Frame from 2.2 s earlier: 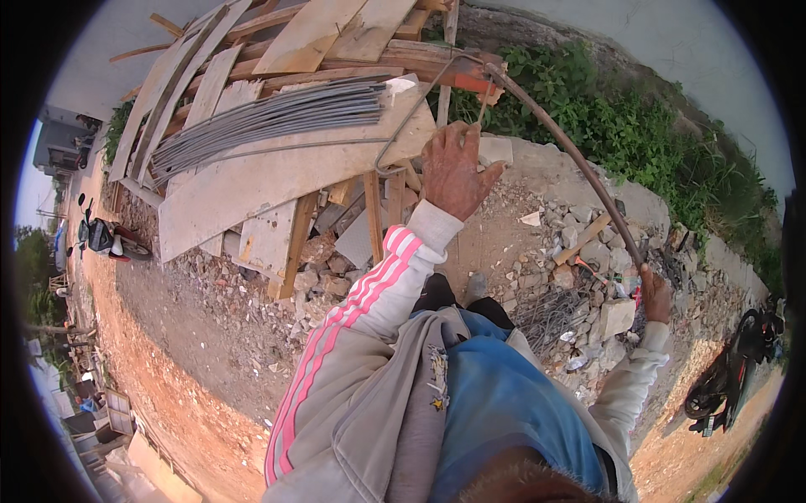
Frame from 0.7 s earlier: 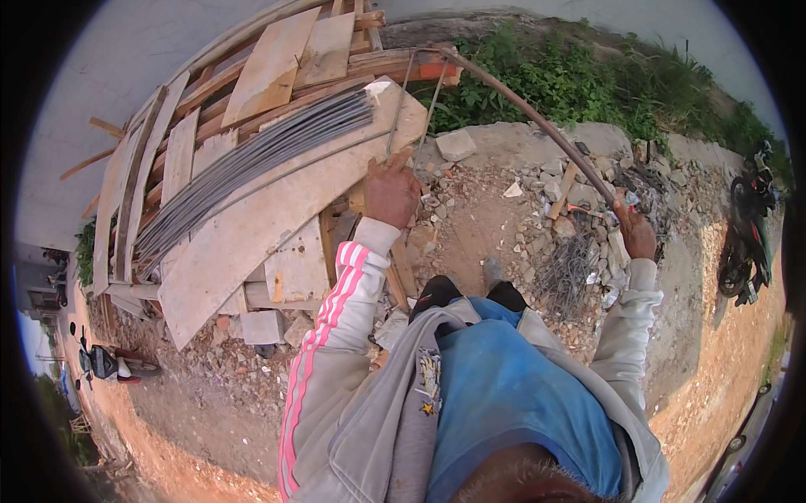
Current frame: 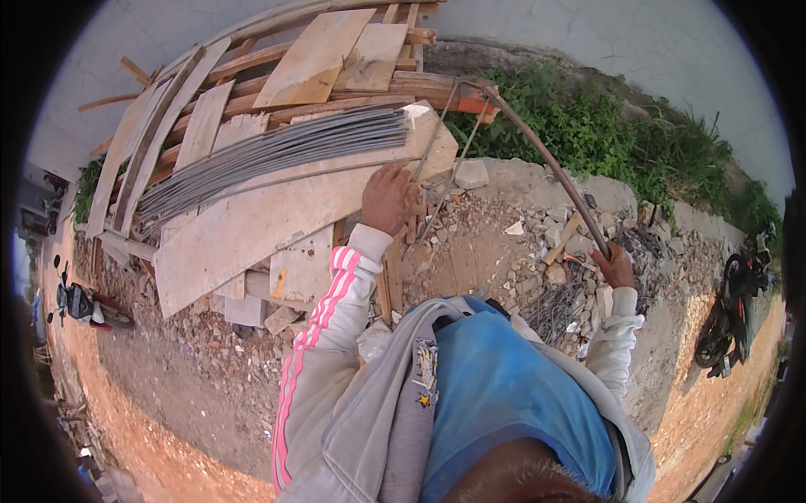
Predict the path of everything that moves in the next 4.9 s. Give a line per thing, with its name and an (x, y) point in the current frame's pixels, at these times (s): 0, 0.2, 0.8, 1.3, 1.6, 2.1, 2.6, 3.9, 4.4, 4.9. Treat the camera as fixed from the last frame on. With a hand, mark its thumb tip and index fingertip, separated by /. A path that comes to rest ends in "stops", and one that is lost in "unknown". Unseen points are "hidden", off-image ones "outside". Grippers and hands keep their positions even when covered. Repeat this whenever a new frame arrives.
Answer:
long rusty rebar bending tool: (558, 167) (546, 153) (553, 167) (568, 144) (580, 142) (606, 12) outside outside outside (586, 80)
bent rebar stirrup: (451, 138) (451, 138) (451, 138) (456, 150) (493, 130) (536, 35) (515, 6) outside outside (472, 62)
straight thin steel rod: (315, 174) (309, 174) (269, 181) (278, 182) stops
left hand: (411, 190)/(410, 182) (376, 168)/(374, 158) (375, 183)/(367, 172) (440, 182)/(454, 189) (484, 131)/(495, 151) (526, 12)/(522, 46) outside outside (521, 5)/outside (485, 93)/(475, 77)
right hand: (593, 250)/(607, 257) (587, 235)/(601, 242) (587, 235)/(599, 242) (600, 218)/(608, 226) (552, 194)/(555, 197) (571, 11)/(567, 13) outside outside outside (547, 85)/(541, 84)

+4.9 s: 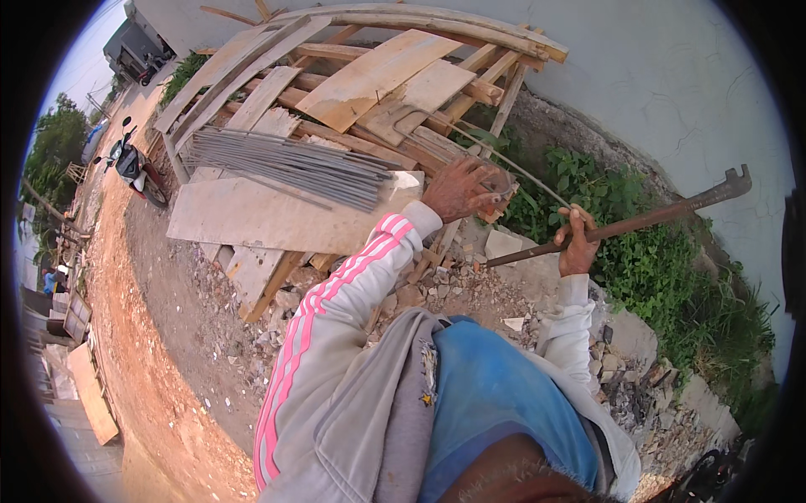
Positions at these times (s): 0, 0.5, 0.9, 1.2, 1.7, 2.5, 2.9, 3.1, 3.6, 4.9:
long rusty rebar bending tool: (630, 225) (576, 229) (572, 234) (562, 241) (553, 243) (636, 272) (601, 221) (585, 220) (566, 201) (577, 218)
bent rebar stirrup: (472, 153) (452, 161) (451, 161) (448, 158) (448, 159) (449, 162) (444, 170) (446, 172) (440, 170) (434, 171)
left hand: (489, 192)/(489, 168) (445, 140)/(428, 118) (450, 144)/(424, 116) (449, 144)/(425, 116) (449, 149)/(426, 120) (454, 148)/(419, 115) (443, 152)/(407, 119) stops
right hand: (575, 211)/(572, 205) (551, 220)/(548, 216) (546, 229)/(543, 225) (548, 228)/(545, 225) (548, 225)/(547, 225) (624, 260)/(616, 263) (617, 267)/(621, 276) (615, 255)/(623, 259) (610, 204)/(619, 201) (646, 213)/(654, 217)

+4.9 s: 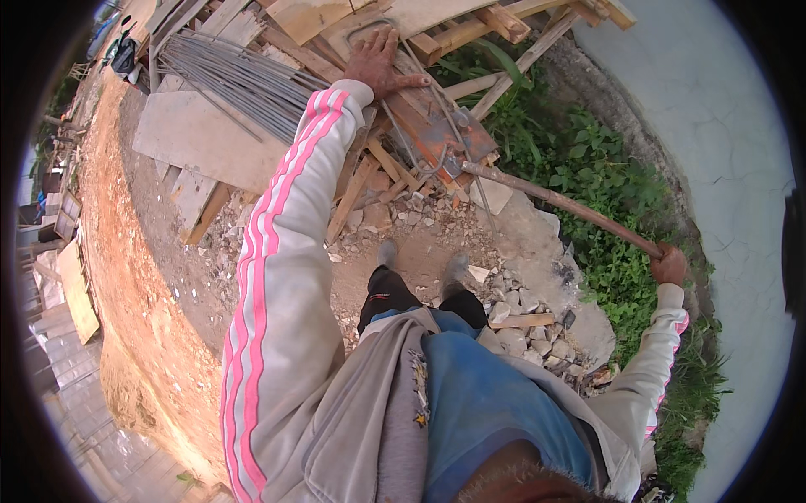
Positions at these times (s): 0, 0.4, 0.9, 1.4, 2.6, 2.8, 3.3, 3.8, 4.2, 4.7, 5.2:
long rusty rebar bending tool: (574, 207) (544, 261) (550, 274) (552, 272) (498, 324) (497, 317) (453, 327) (432, 328) (419, 325) (444, 309) (440, 314)
bent rebar stirrup: (409, 103) (414, 99) (429, 92) (420, 93) (423, 95) (408, 90) (407, 92) (410, 90) (407, 88) (405, 88) (412, 86)
left hand: (426, 84)/(393, 28) (427, 79)/(396, 27) (445, 79)/(408, 26) (438, 78)/(404, 25) (441, 80)/(429, 49) (440, 174)/(445, 151) (422, 199)/(425, 170) (425, 180)/(425, 169) (428, 176)/(425, 165) (428, 182)/(430, 171) (440, 165)/(451, 153)
right hand: (653, 246)/(659, 255) (586, 351)/(588, 354) (560, 383)/(567, 394) (587, 394)/(589, 411) (482, 404)/(483, 418) (481, 400)/(480, 416) (427, 395)/(426, 408) (397, 391)/(400, 403) (381, 387)/(386, 398) (392, 393)/(398, 407) (403, 378)/(410, 387)

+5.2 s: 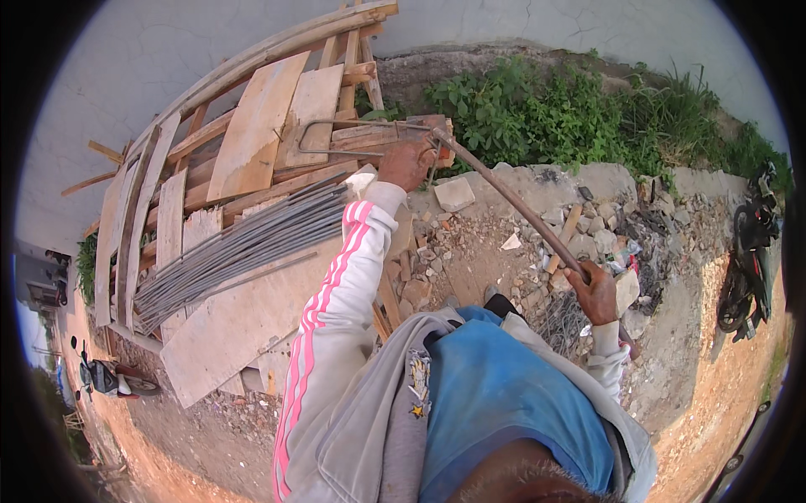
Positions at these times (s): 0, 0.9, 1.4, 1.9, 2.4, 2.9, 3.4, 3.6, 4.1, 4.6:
long rusty rebar bending tool: (531, 216) (538, 165) (502, 114) (447, 86) (418, 67) (499, 37) (500, 41) (499, 35) (449, 71) (412, 105)
bent rebar stirrup: (368, 138) (371, 139) (376, 129) (420, 177) (470, 138) (503, 106) (502, 113) (479, 118) (442, 166) (403, 195)
left hand: (431, 156)/(426, 149) (375, 121)/(374, 114) (376, 115)/(377, 105) (401, 165)/(397, 168) (473, 112)/(476, 115) (497, 69)/(509, 76) (499, 74)/(509, 82) (451, 88)/(466, 96) (406, 129)/(411, 139) (387, 165)/(377, 166)
right hand: (570, 273)/(579, 275) (510, 213)/(513, 231) (491, 151)/(490, 149) (460, 118)/(457, 123) (463, 102)/(458, 98) (487, 76)/(477, 83) (491, 83)/(485, 92) (510, 77)/(508, 86) (466, 103)/(461, 111) (441, 138)/(441, 143)

